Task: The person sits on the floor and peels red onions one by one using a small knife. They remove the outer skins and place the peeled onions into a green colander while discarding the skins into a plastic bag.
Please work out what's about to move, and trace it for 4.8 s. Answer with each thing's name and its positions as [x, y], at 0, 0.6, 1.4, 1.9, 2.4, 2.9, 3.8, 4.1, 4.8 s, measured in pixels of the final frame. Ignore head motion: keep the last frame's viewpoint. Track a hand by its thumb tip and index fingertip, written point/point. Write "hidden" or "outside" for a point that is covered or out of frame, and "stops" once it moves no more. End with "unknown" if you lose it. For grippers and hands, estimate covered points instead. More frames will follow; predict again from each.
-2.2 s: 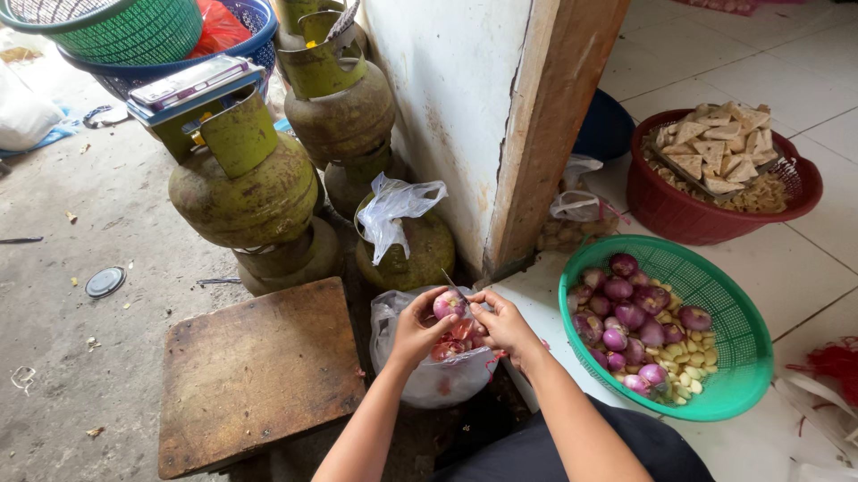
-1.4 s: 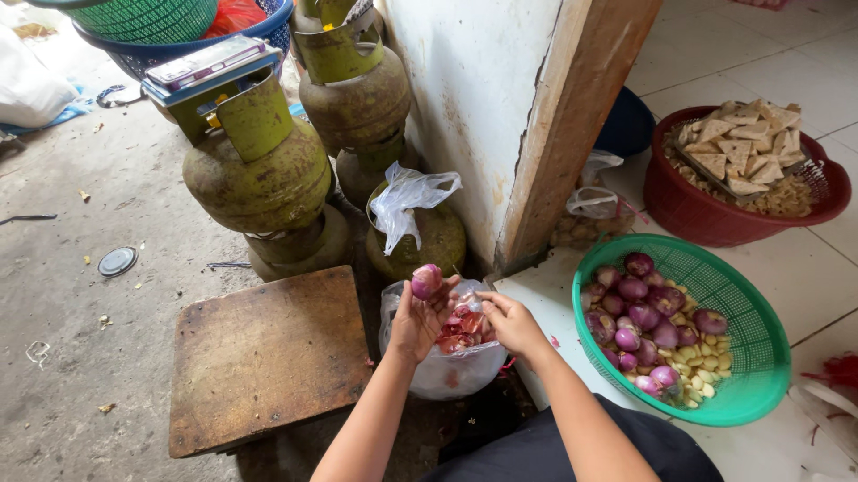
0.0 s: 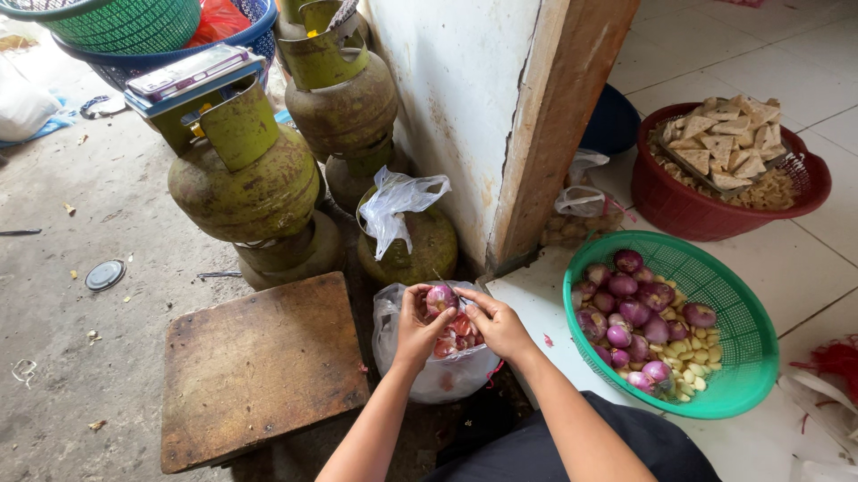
red onion: [441, 299] [433, 287] [428, 300] [435, 285] [438, 285] [443, 293] [445, 298] [417, 290] [435, 296]
small knife: [449, 291] [483, 280] [452, 292] [439, 291] [452, 286] [475, 268] [491, 277] [462, 308] [472, 297]
left hand: [453, 308]/[433, 288] [423, 296]/[429, 271] [416, 294]/[426, 283] [428, 290]/[429, 273] [436, 285]/[438, 273] [427, 286]/[441, 278] [433, 294]/[443, 283] [404, 288]/[410, 281] [431, 300]/[424, 283]
right hand: [465, 309]/[455, 290] [494, 294]/[485, 279] [466, 309]/[464, 285] [453, 314]/[449, 283] [467, 303]/[454, 283] [487, 291]/[481, 270] [499, 292]/[492, 274] [472, 319]/[465, 309] [474, 322]/[480, 321]

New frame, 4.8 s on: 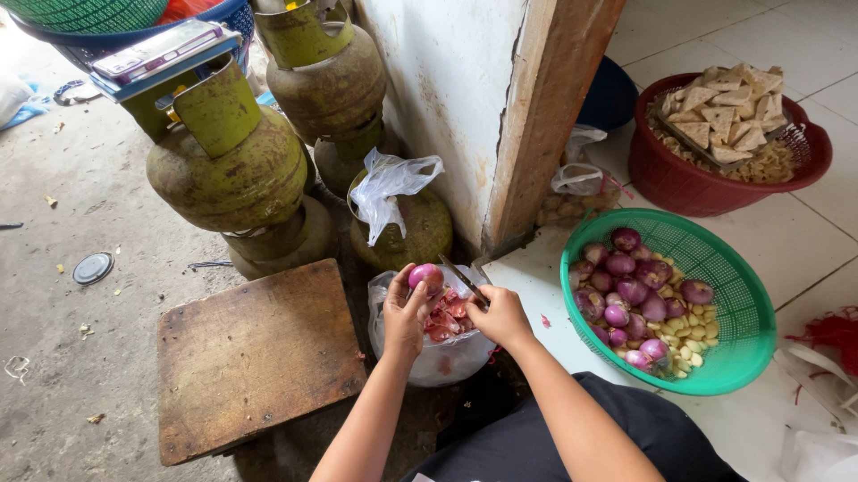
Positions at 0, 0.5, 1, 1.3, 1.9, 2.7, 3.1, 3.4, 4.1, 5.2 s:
small knife: [464, 280] [435, 282] [455, 269] [440, 284] [429, 292] [433, 283] [437, 271] [431, 277] [427, 287] [424, 298]
left hand: [422, 284]/[414, 267] [430, 284]/[420, 272] [416, 274]/[426, 272] [400, 266]/[436, 261] [404, 265]/[433, 273] [419, 268]/[440, 263] [427, 274]/[440, 261] [400, 258]/[417, 248] [411, 259]/[433, 273] [409, 262]/[432, 287]
right hand: [467, 305]/[473, 304] [452, 300]/[445, 268] [468, 287]/[460, 264] [456, 300]/[445, 275] [448, 307]/[438, 275] [447, 300]/[449, 280] [450, 290]/[448, 273] [445, 299]/[444, 259] [446, 304]/[440, 261] [446, 313]/[437, 266]

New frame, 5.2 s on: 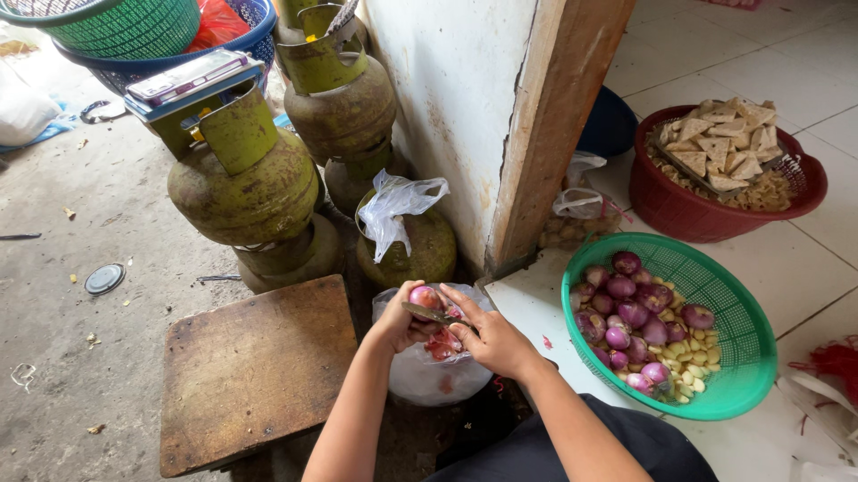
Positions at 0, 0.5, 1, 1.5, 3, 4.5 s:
red onion: [424, 301] [426, 316] [422, 307] [426, 285] [437, 294] [440, 307]
small knife: [430, 315] [424, 332] [430, 325] [438, 295] [450, 293] [463, 307]
left hand: [416, 280]/[438, 306] [429, 298]/[435, 324] [418, 286]/[430, 316] [407, 275]/[432, 281] [420, 281]/[437, 278] [426, 285]/[451, 317]
right hand: [451, 330]/[443, 284] [446, 343]/[432, 296] [453, 338]/[441, 292] [455, 315]/[443, 278] [463, 310]/[449, 288] [471, 317]/[451, 297]

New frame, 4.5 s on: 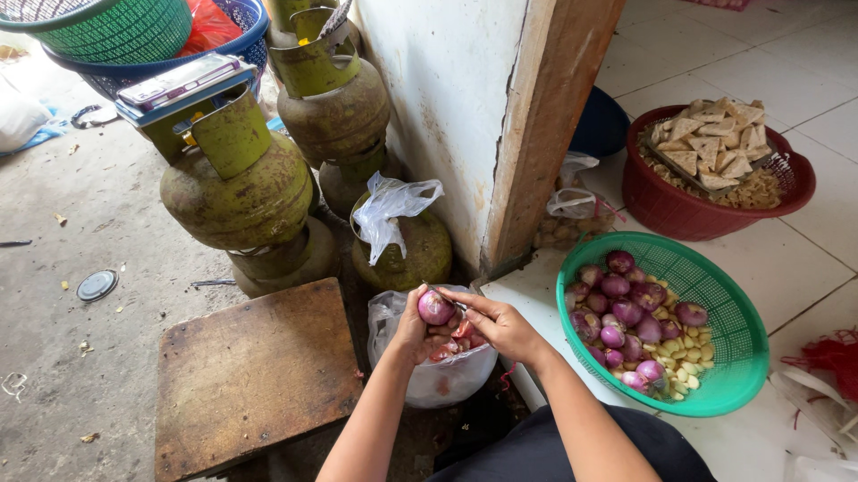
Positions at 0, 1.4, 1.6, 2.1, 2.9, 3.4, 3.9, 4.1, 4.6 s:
red onion: [434, 307] [459, 291] [481, 292] [566, 281] [578, 278] [567, 283] [538, 286] [544, 287] [533, 284]
small knife: [457, 305] [478, 269] [501, 290] [577, 301] [577, 293] [566, 283] [547, 297] stops
left hand: [420, 284]/[445, 316] [468, 308]/[453, 273] [489, 313]/[476, 272] [557, 294]/[555, 251] [567, 292]/[566, 253] [560, 301]/[556, 266] [531, 299]/[531, 267] [541, 304]/[536, 271] [530, 296]/[523, 265]
right hand: [465, 316]/[445, 295] [496, 291]/[485, 278] [514, 309]/[505, 284] [595, 330]/[598, 279] [591, 322]/[604, 281] [579, 316]/[587, 281] [560, 326]/[571, 287] [560, 323]/[572, 286] [556, 323]/[562, 287]

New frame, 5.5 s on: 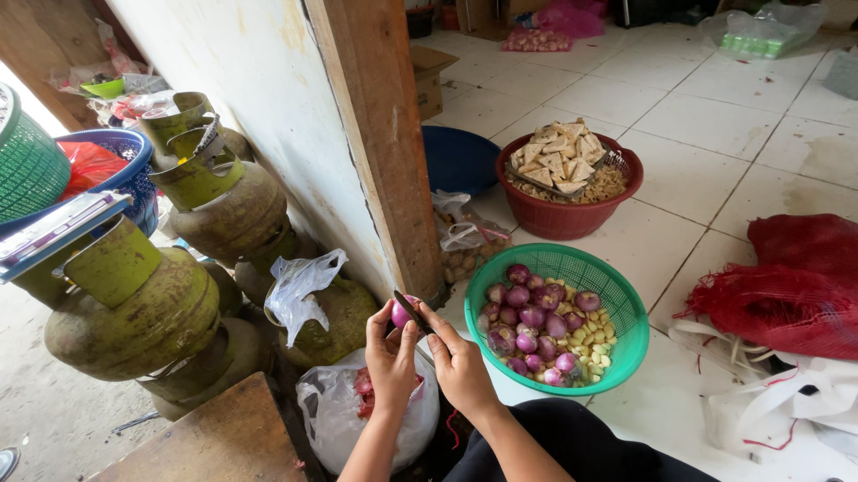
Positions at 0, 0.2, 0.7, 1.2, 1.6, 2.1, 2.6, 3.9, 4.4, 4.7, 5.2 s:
red onion: [405, 312] [411, 309] [407, 307] [407, 302] [416, 310] [412, 312] [413, 316] [399, 338] [366, 354] [330, 365] [370, 348]
small knife: [412, 311] [422, 305] [416, 317] [417, 314] [416, 310] [413, 308] [412, 310] [401, 331] [402, 316] [370, 344] [386, 323]
left hand: [410, 325]/[396, 304] [416, 321]/[403, 301] [406, 314]/[398, 291] [406, 317]/[395, 289] [419, 324]/[407, 298] [416, 325]/[402, 301] [417, 331]/[403, 305] [405, 347]/[389, 331] [367, 359]/[353, 343] [327, 371]/[314, 355] [376, 356]/[355, 332]
right hand: [429, 337]/[423, 303] [437, 330]/[429, 299] [433, 337]/[427, 297] [432, 334]/[429, 293] [433, 331]/[432, 299] [430, 331]/[430, 303] [428, 331]/[428, 307] [417, 346]/[409, 325] [416, 328]/[408, 312] [390, 355]/[388, 352] [400, 333]/[392, 323]

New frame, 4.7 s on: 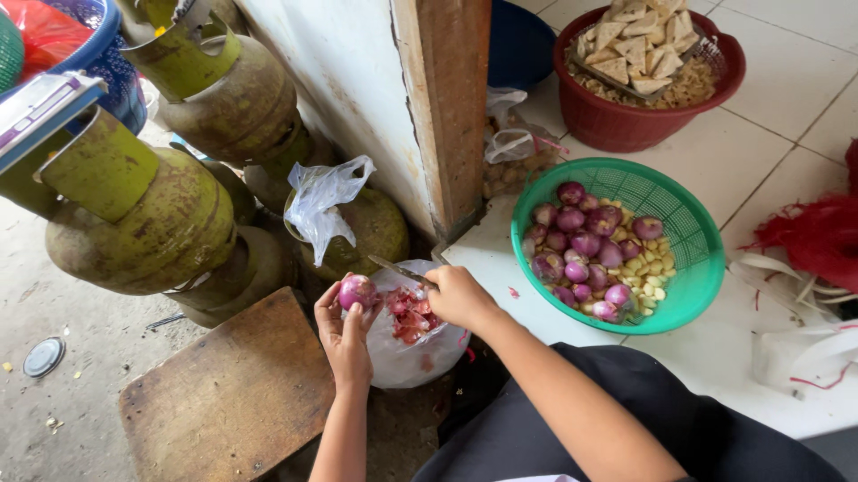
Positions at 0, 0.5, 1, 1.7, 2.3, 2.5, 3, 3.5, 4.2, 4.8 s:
red onion: [357, 293] [400, 280] [404, 264] [400, 263] [417, 263] [395, 263] [411, 275] [536, 255] [604, 245] [604, 245]
small knife: [404, 273] [425, 253] [426, 265] [427, 265] [464, 236] [442, 254] [458, 247] [545, 218] [789, 254] hidden
left hand: [356, 304]/[340, 283] [414, 292]/[388, 261] [423, 277]/[405, 248] [426, 278]/[404, 252] [444, 275]/[413, 246] [418, 276]/[389, 250] [411, 285]/[408, 263] [489, 276]/[494, 255] [588, 237]/[592, 259] [580, 237]/[591, 254]
right hand: [426, 289]/[422, 284] [442, 268]/[431, 253] [444, 284]/[424, 256] [446, 283]/[427, 262] [474, 261]/[468, 238] [458, 270]/[454, 253] [447, 280]/[447, 260] [539, 273]/[554, 227] [786, 269]/[786, 272] [853, 261]/outside

